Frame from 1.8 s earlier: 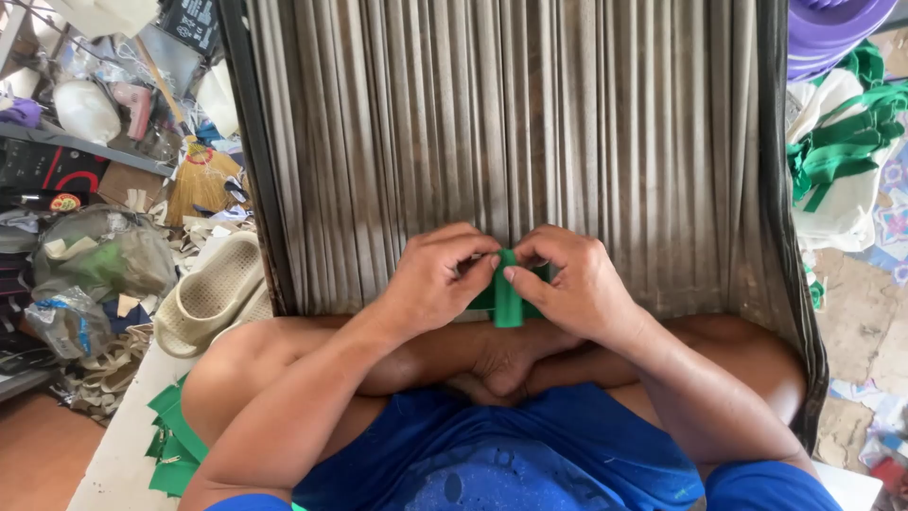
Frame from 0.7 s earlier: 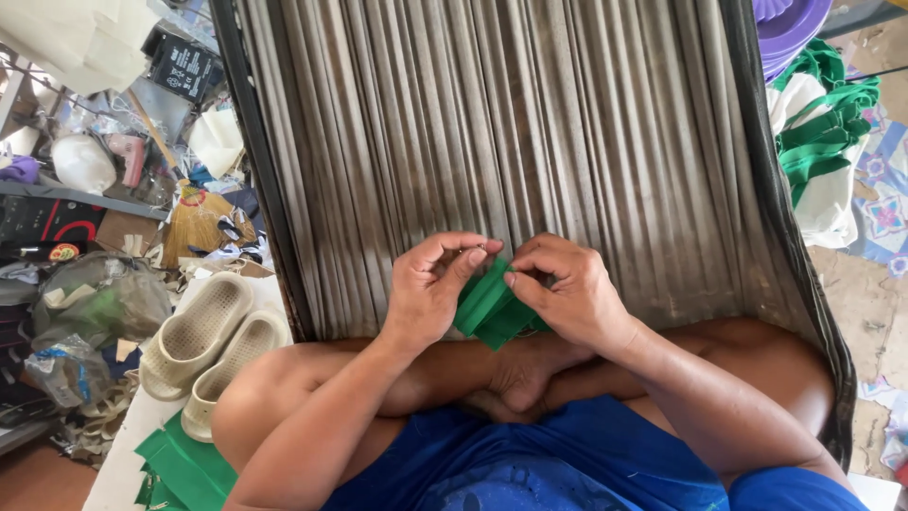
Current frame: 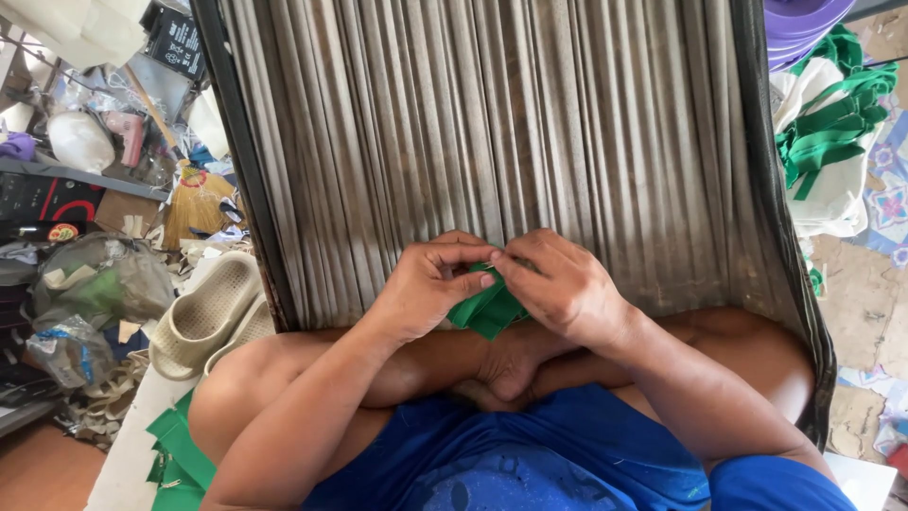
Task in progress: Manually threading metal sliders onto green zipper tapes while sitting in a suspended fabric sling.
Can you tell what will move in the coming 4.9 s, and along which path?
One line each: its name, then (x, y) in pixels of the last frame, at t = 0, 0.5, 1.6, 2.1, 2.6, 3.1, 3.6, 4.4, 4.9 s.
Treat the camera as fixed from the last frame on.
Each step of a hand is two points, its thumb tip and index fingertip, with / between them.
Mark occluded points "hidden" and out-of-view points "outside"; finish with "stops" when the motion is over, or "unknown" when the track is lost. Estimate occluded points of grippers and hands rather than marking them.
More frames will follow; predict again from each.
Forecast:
left hand: (501, 280)/(502, 253) (487, 261)/(494, 251) (510, 263)/(512, 254) (499, 264)/(500, 243) (499, 278)/(492, 263) (508, 282)/(499, 266) (512, 282)/(502, 266) (500, 284)/(491, 267) (496, 280)/(491, 260)
right hand: (504, 261)/(502, 265) (498, 258)/(493, 256) (517, 260)/(512, 251) (507, 259)/(509, 253) (504, 263)/(510, 259) (512, 262)/(520, 258) (517, 262)/(524, 258) (504, 266)/(509, 262) (505, 268)/(512, 264)

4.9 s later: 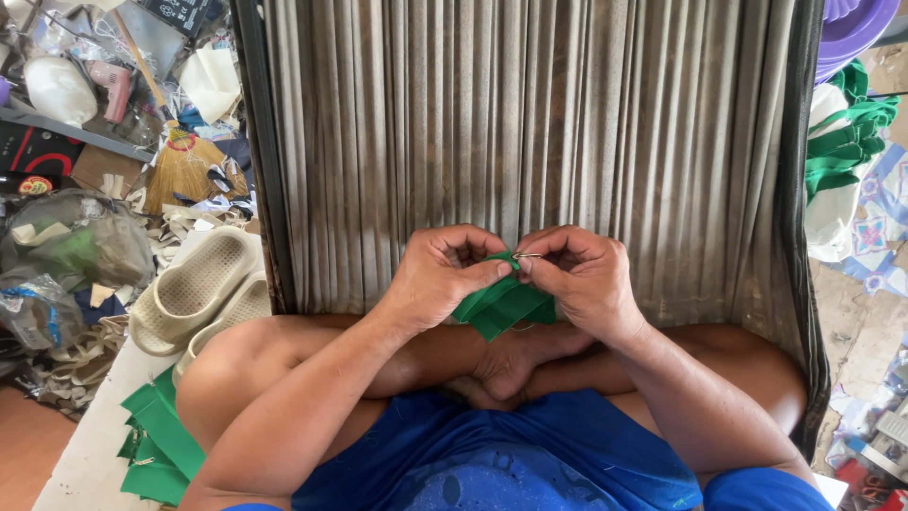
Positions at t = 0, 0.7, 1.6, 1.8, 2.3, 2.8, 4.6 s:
green zipper tape panel: (501, 304) (510, 305) (490, 306) (487, 301) (505, 300) (520, 301) (477, 238)
small metal zipper slider: (518, 257) (529, 260) hidden hidden (527, 259) (536, 250) hidden
left hand: (511, 272)/(506, 252) (516, 275)/(516, 225) (504, 265)/(500, 249) (493, 254)/(491, 241) (512, 261)/(504, 245) (530, 260)/(515, 243) (454, 237)/(437, 204)
right hand: (518, 261)/(526, 258) (528, 263)/(536, 260) (505, 265)/(506, 257) (500, 258)/(501, 252) (534, 250)/(539, 238) (533, 249)/(548, 232) (561, 259)/(570, 264)

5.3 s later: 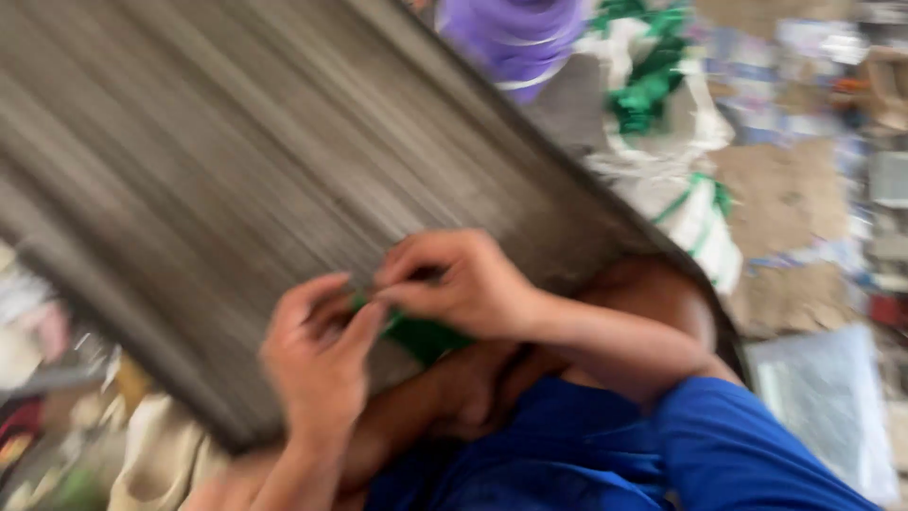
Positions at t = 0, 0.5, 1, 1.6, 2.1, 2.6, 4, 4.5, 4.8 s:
green zipper tape panel: (416, 332) (392, 339) (388, 341) (397, 333) (394, 336) (393, 340) (388, 335) (382, 344) (383, 348)
small metal zipper slider: hidden (376, 292) (378, 295) (394, 289) (398, 296) (391, 297) (370, 285) (358, 298) (361, 304)
left hand: (380, 304)/(342, 281) (376, 307)/(344, 277) (373, 299)/(343, 277) (387, 303)/(357, 271) (380, 309)/(353, 269) (381, 307)/(353, 274) (384, 286)/(378, 271) (370, 298)/(360, 294) (372, 302)/(363, 302)
right hand: (382, 298)/(384, 289) (382, 293)/(384, 290) (380, 291)/(385, 292) (401, 284)/(404, 275) (404, 292)/(402, 281) (398, 297)/(400, 290) (376, 307)/(371, 284) (383, 295)/(384, 290) (381, 299)/(387, 295)

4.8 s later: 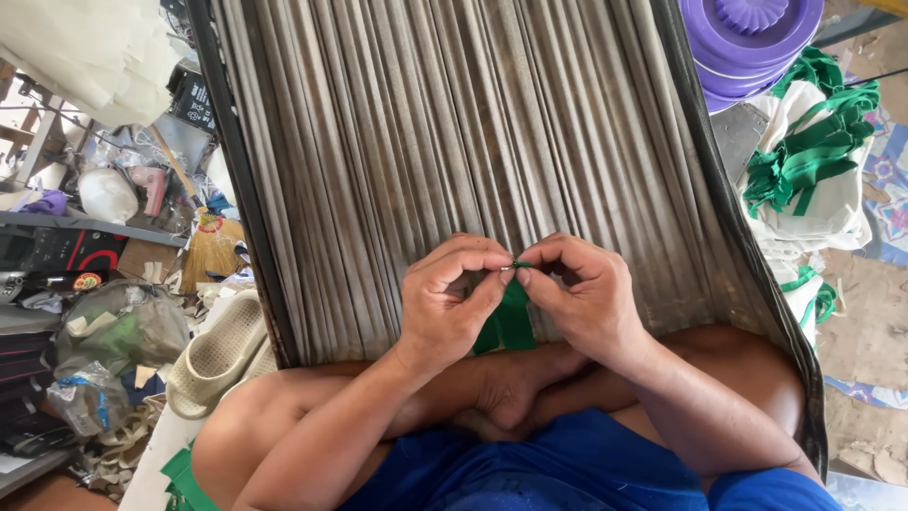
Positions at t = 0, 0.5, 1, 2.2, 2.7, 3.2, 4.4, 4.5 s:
small metal zipper slider: (506, 267) (515, 262) (523, 259) (520, 258) (516, 271) (520, 281) (506, 286) (507, 285)
left hand: (516, 268)/(510, 266) (513, 283)/(521, 265) (527, 271)/(523, 242) (509, 272)/(507, 256) (504, 287)/(483, 238) (500, 301)/(501, 233) (485, 295)/(493, 220) (490, 291)/(493, 211)
right hand: (516, 270)/(522, 267) (520, 267)/(512, 254) (528, 258)/(533, 249) (517, 267)/(528, 259) (521, 274)/(529, 272) (520, 284)/(528, 282) (511, 292)/(515, 288) (512, 287)/(516, 285)

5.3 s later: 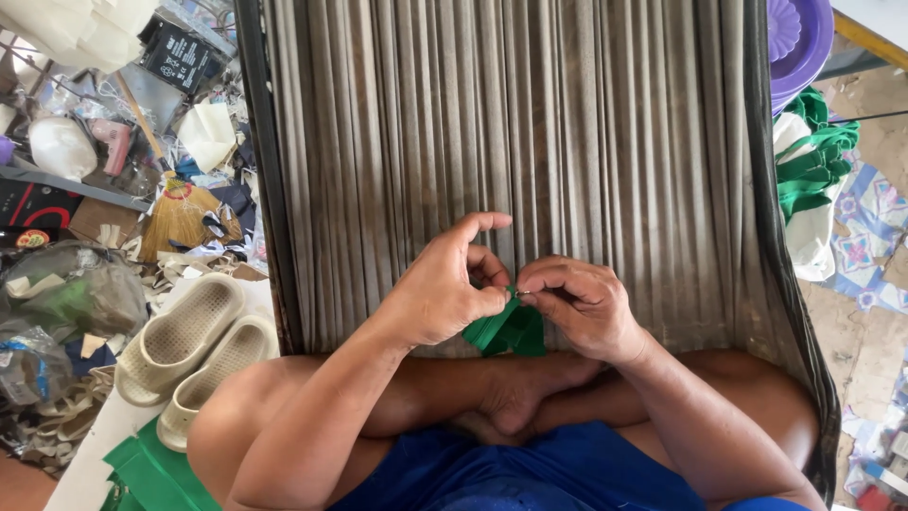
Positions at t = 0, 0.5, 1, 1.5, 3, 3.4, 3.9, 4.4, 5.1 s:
small metal zipper slider: (519, 292) (515, 292) (522, 284) (524, 283) (516, 291) (518, 292) (540, 272) (550, 268) (538, 281)
left hand: (502, 302)/(511, 228) (499, 297)/(508, 231) (502, 301)/(498, 226) (510, 296)/(505, 225) (503, 300)/(501, 246) (505, 285)/(515, 253) (544, 277)/(530, 244) (540, 271)/(537, 265) (534, 286)/(531, 272)
right hand: (521, 295)/(525, 291) (518, 296)/(521, 292) (521, 287)/(526, 283) (523, 285)/(531, 282) (523, 293)/(518, 287) (533, 291)/(523, 286) (542, 279)/(550, 244) (544, 279)/(557, 252) (541, 285)/(543, 287)

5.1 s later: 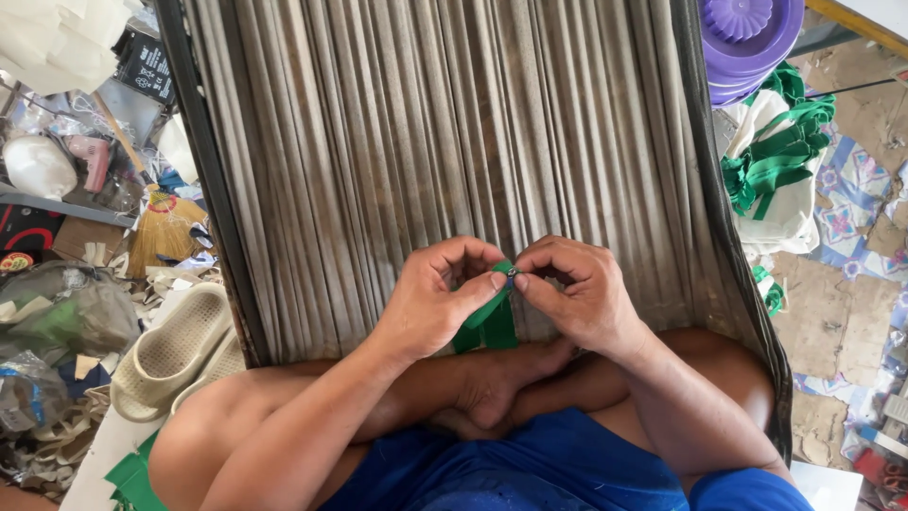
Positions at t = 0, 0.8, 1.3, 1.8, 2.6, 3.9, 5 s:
left hand: (507, 277)/(504, 263) (507, 287)/(505, 291) (515, 274)/(517, 276) (497, 275)/(503, 273) (487, 275)/(492, 280) (493, 275)/(502, 273) (487, 271)/(505, 257)
right hand: (514, 276)/(517, 278) (518, 286)/(524, 295) (518, 276)/(526, 289) (509, 275)/(512, 277) (500, 280)/(499, 286) (506, 268)/(509, 266) (518, 265)/(518, 278)

